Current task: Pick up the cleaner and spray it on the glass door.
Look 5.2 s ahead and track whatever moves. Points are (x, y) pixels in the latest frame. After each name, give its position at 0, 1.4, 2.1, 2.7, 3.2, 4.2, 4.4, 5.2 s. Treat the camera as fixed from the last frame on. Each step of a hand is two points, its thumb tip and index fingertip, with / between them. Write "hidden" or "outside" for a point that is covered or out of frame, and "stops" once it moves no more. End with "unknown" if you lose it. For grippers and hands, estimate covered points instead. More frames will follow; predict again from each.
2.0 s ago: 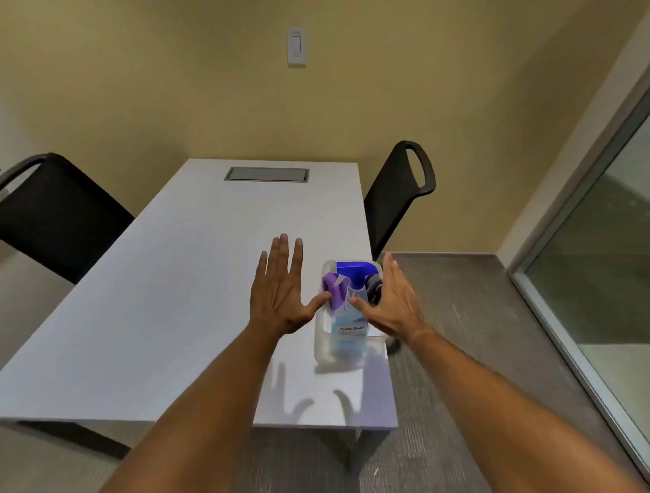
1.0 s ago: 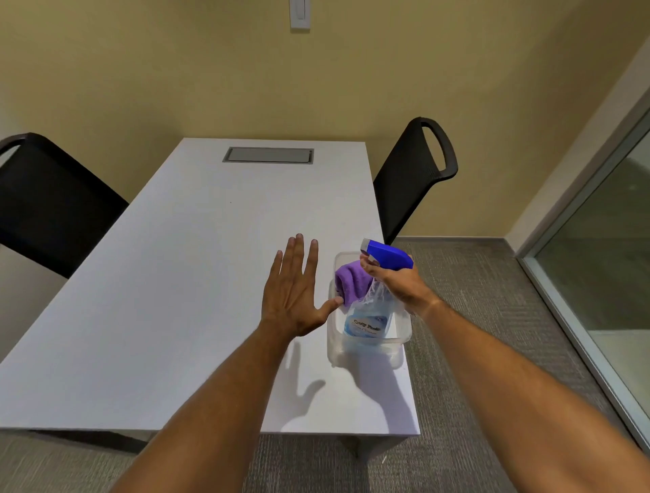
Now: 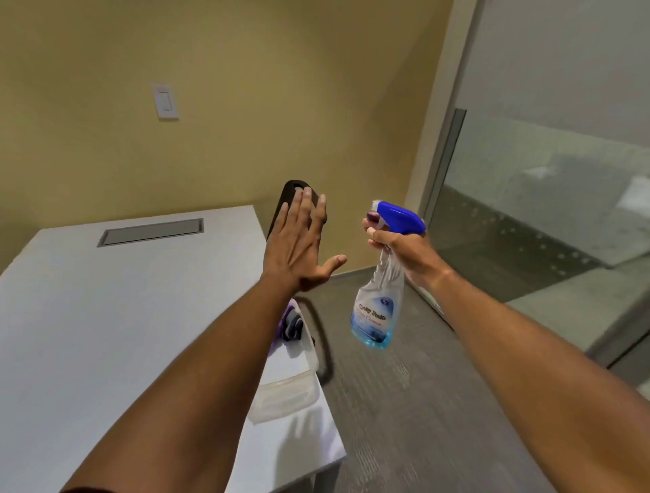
clear spray bottle with blue trigger head: (384, 285) outside outside outside outside outside outside outside
left hand: (345, 252)/(319, 193) outside outside outside outside outside outside outside
right hand: (368, 235)/(368, 218) outside outside outside outside outside outside outside

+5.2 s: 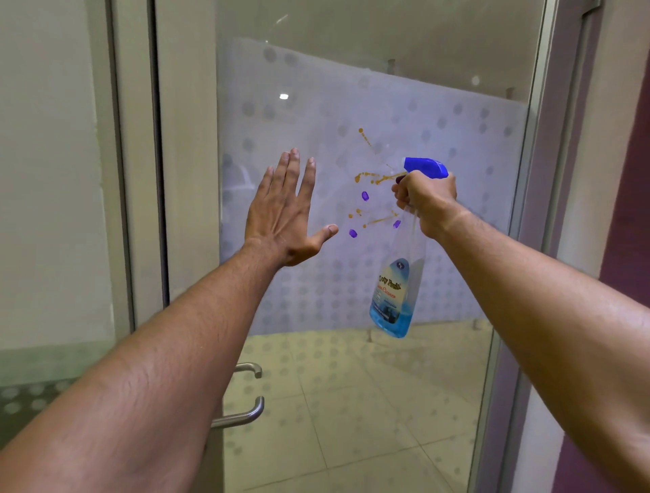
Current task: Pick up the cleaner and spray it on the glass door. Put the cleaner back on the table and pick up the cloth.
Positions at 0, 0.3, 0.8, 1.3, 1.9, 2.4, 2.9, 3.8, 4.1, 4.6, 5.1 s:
clear spray bottle with blue trigger head: (405, 255) (390, 270) (370, 370) hidden hidden hidden hidden hidden hidden hidden hidden
left hand: (333, 222)/(307, 158) (329, 236)/(297, 165) (310, 350)/(239, 227) unknown
right hand: (401, 191)/(417, 178) (387, 207)/(388, 193) (343, 263)/(349, 250) unknown

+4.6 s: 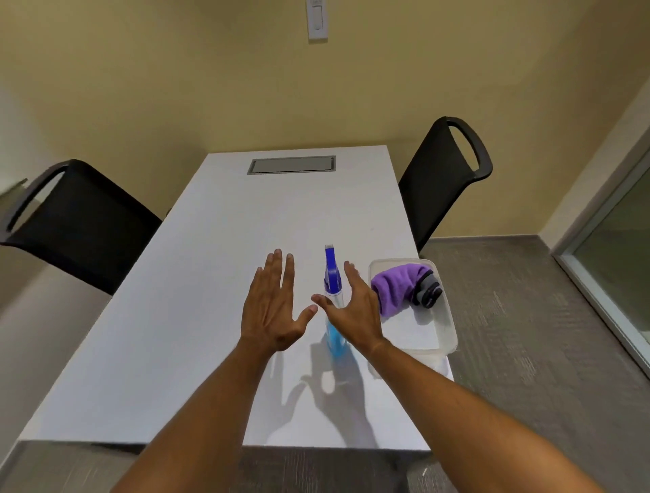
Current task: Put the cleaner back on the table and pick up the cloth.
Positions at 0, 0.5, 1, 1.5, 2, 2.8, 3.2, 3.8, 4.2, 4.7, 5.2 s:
purple and dark grey cloth: (404, 287) (404, 287) (404, 287) (406, 282) (406, 286) (468, 264) (631, 317) outside outside outside outside
left hand: (316, 302)/(288, 255) (381, 354)/(340, 304) (418, 317)/(389, 271) (401, 289)/(386, 270) (392, 280)/(384, 276) (448, 251)/(447, 240) (613, 263)/(627, 258) outside outside outside outside
right hand: (314, 294)/(345, 263) (381, 325)/(399, 280) (415, 302)/(426, 267) (418, 276)/(422, 267) (422, 271)/(419, 267) (496, 258)/(498, 254) outside outside outside outside unknown

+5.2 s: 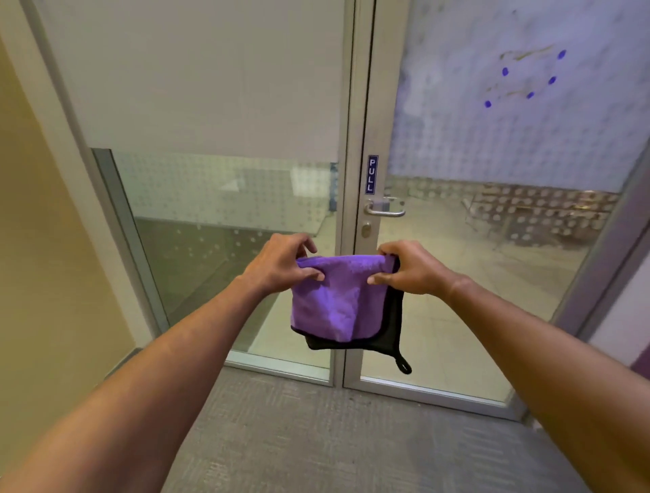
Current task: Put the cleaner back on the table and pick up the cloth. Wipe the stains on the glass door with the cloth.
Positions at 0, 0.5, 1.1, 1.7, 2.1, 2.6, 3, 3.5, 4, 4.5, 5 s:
purple and dark grey cloth: (346, 304) (449, 240) (480, 177) (499, 104) (504, 76) (502, 79) (502, 78) (505, 78) (513, 70) (524, 55) (527, 58)
left hand: (324, 278)/(313, 253) (420, 212)/(420, 201) (462, 147)/(458, 142) (488, 66)/(481, 60) (494, 36)/(487, 28) (494, 35)/(486, 28) (486, 31)/(474, 4) (462, 35)/(460, 3) (462, 35)/(460, 1) (464, 36)/(461, 3) (465, 41)/(462, 7)
right hand: (367, 282)/(393, 273) (487, 219)/(486, 219) (518, 155)/(516, 153) (540, 68)/(545, 57) (544, 38)/(553, 24) (538, 42)/(533, 31) (467, 73)/(508, 35) (481, 59)/(504, 37) (501, 42)/(522, 23) (504, 42)/(507, 24) (501, 52)/(500, 38)

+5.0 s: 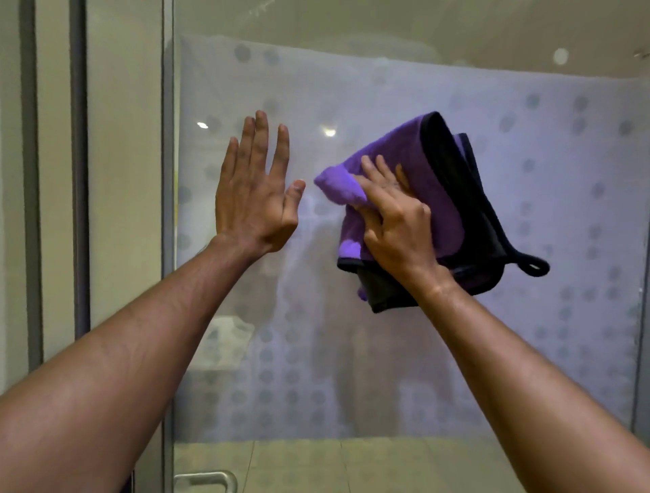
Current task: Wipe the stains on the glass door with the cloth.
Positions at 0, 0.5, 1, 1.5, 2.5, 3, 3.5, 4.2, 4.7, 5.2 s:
purple and dark grey cloth: (417, 213) (413, 257) (404, 261) (414, 259) (448, 280) (495, 240) (512, 246) (477, 206) (433, 231) (428, 198)
left hand: (297, 180)/(277, 122) (305, 195)/(284, 136) (308, 201)/(288, 145) (308, 202)/(287, 145) (311, 207)/(288, 150) (311, 207)/(289, 151) (310, 207)/(287, 150) (305, 207)/(283, 151) (298, 205)/(281, 151) (298, 206)/(281, 150)
right hand: (369, 201)/(361, 178) (361, 261)/(349, 242) (339, 278)/(358, 219) (347, 263)/(366, 207) (416, 307)/(403, 260) (440, 211)/(459, 176) (456, 228)/(472, 189) (423, 191)/(438, 147) (411, 242)/(394, 205) (381, 220)/(371, 185)

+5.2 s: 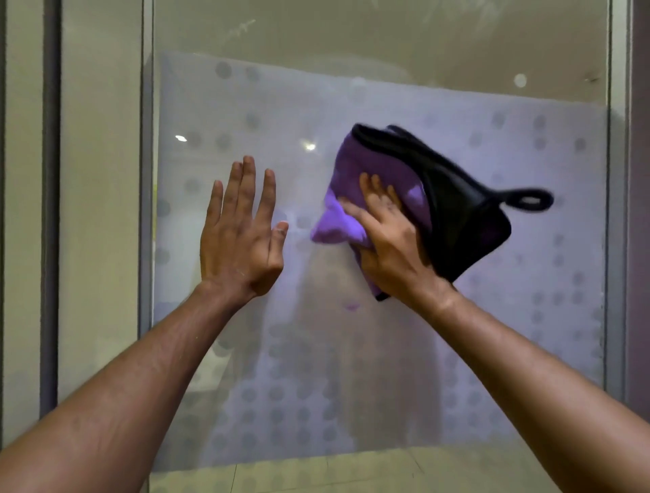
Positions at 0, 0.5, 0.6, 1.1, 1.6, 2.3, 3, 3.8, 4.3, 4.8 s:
purple and dark grey cloth: (406, 211) (435, 231) (435, 232) (397, 310) (386, 314) (455, 296) (478, 289) (417, 280) (412, 271) (412, 273)
right hand: (362, 233)/(352, 199) (370, 220)/(395, 167) (374, 214)/(386, 174) (365, 325)/(339, 303) (349, 337)/(317, 310) (382, 295)/(398, 237) (424, 265)/(439, 226) (363, 263)/(369, 226) (348, 245)/(378, 199) (356, 235)/(367, 213)

